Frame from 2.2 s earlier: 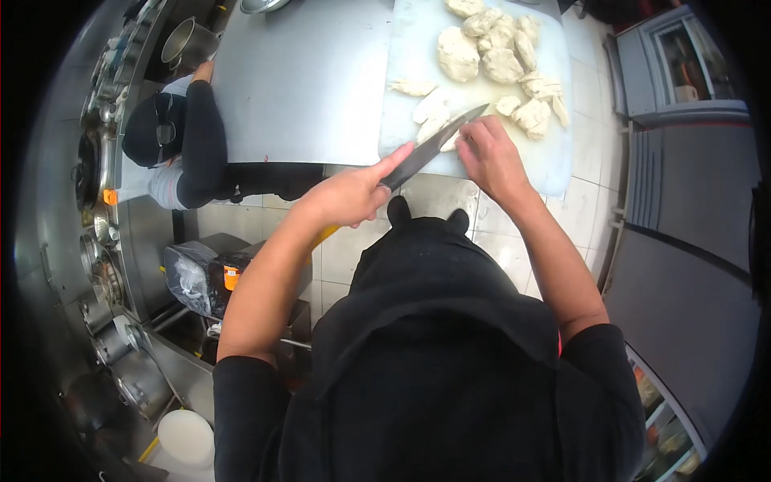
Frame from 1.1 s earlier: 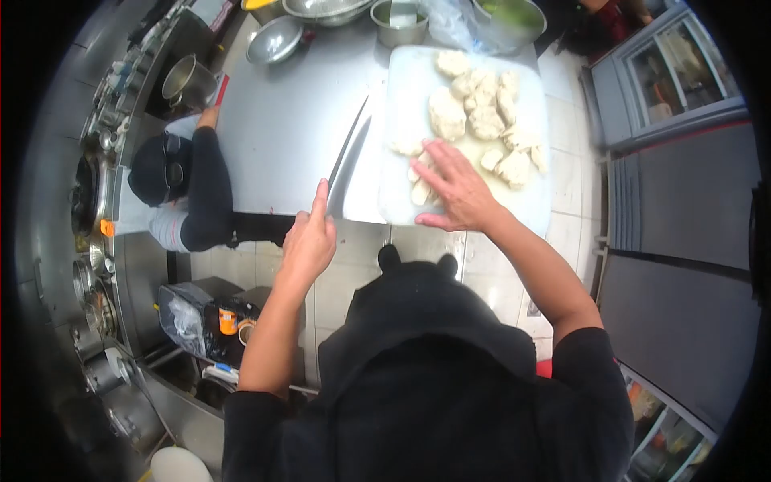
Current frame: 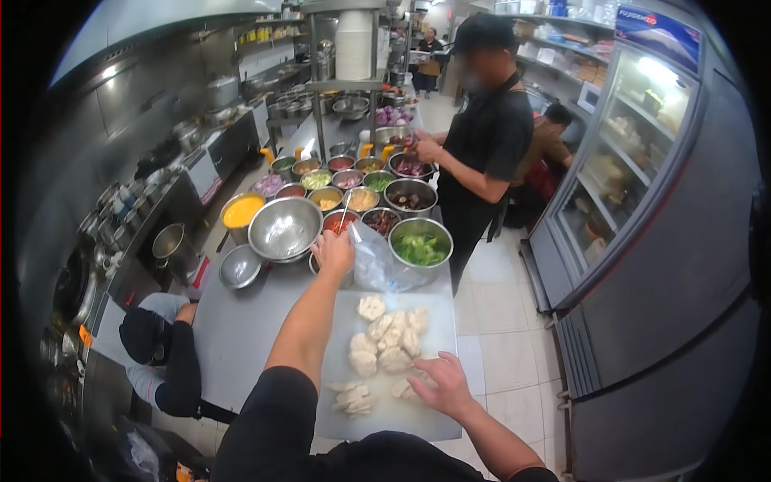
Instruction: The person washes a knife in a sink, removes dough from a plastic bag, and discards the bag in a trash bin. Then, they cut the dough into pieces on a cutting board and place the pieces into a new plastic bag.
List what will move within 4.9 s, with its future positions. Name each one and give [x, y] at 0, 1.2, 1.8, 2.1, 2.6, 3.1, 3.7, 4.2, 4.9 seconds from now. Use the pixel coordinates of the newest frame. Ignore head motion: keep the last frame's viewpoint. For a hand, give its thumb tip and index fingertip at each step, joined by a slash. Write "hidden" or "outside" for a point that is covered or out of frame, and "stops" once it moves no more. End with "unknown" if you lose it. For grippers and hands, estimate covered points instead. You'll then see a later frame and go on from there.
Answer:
clear plastic bag: [379, 259] [263, 350] [297, 341] [287, 361] [299, 363] [298, 377] [313, 386] [305, 358] [308, 362]
bunch of dough slices: [353, 398] [353, 398] [353, 398] [353, 398] [353, 398] [340, 393] [370, 365] [300, 364] [298, 363]
thin dough strip: hidden hidden hidden hidden hidden hidden [350, 410] [350, 410] [360, 384]
left hand: [355, 246]/[344, 237] [252, 338]/[254, 330] [234, 304]/[236, 304] [291, 337]/[283, 308] [281, 344]/[274, 327] [271, 344]/[272, 344] [288, 346]/[293, 343] [291, 350]/[278, 330] [282, 388]/[270, 360]
right hand: [413, 379]/[417, 362] [294, 321]/[303, 309] [367, 330]/[374, 325] [304, 364]/[307, 355] [338, 416]/[327, 387] [339, 405]/[333, 390] [357, 369]/[355, 356] [302, 349]/[310, 340] [362, 399]/[366, 386]

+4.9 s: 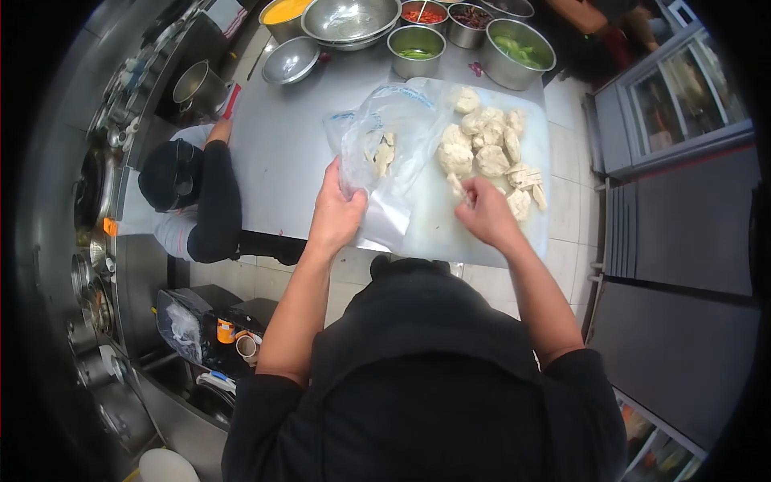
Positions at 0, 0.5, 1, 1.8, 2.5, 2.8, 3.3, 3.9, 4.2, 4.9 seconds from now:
clear plastic bag: [388, 157] [380, 160] [388, 159] [383, 151] [383, 160] [386, 161] [385, 157] [382, 162] [375, 129] [361, 118]
bunch of dough slices: [518, 205] [511, 202] [496, 196] hidden hidden hidden hidden hidden hidden hidden
bunch of dough strips: [526, 180] [526, 180] [526, 180] hidden hidden [515, 177] [512, 191] [514, 177] [358, 128] hidden
left hand: [358, 190]/[340, 156] [371, 196]/[342, 157] [356, 174]/[334, 141] [343, 144]/[342, 130] [349, 148]/[343, 139] [362, 150]/[354, 141] [360, 148]/[358, 140] [353, 156]/[354, 151] [340, 135]/[342, 125] [377, 186]/[369, 164]
right hand: [459, 206]/[462, 190] [499, 209]/[526, 199] [474, 206]/[483, 191] [440, 139]/[434, 116] [492, 177]/[510, 152] [506, 184]/[519, 166] [509, 195]/[517, 182] [500, 180]/[499, 174] [347, 142]/[360, 125] [384, 139]/[380, 128]

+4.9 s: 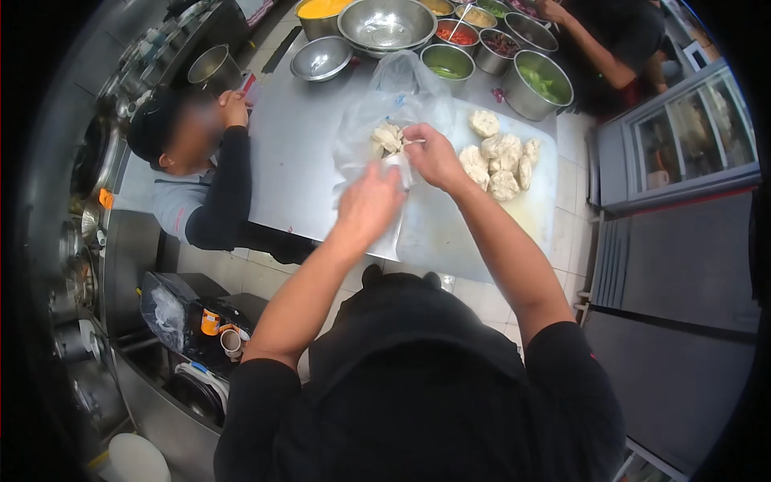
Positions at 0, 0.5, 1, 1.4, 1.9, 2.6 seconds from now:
yellow-handled knife: [355, 223] [355, 223] [355, 223] [364, 196] [331, 272] [398, 214]
clear plastic bag: [388, 127] [383, 141] [378, 148] [377, 131] [374, 127] [386, 128]
small dough chunk: hidden hidden hidden hidden [388, 129] [463, 199]
left hand: [400, 195]/[395, 173] [367, 207]/[366, 198] [342, 252]/[326, 231] [366, 228]/[361, 204] [291, 326]/[291, 296] [365, 269]/[363, 271]
right hand: [410, 151]/[405, 140] [415, 145]/[418, 141] [361, 201]/[360, 140] [351, 164]/[358, 111] [377, 142]/[384, 111] [455, 214]/[469, 189]

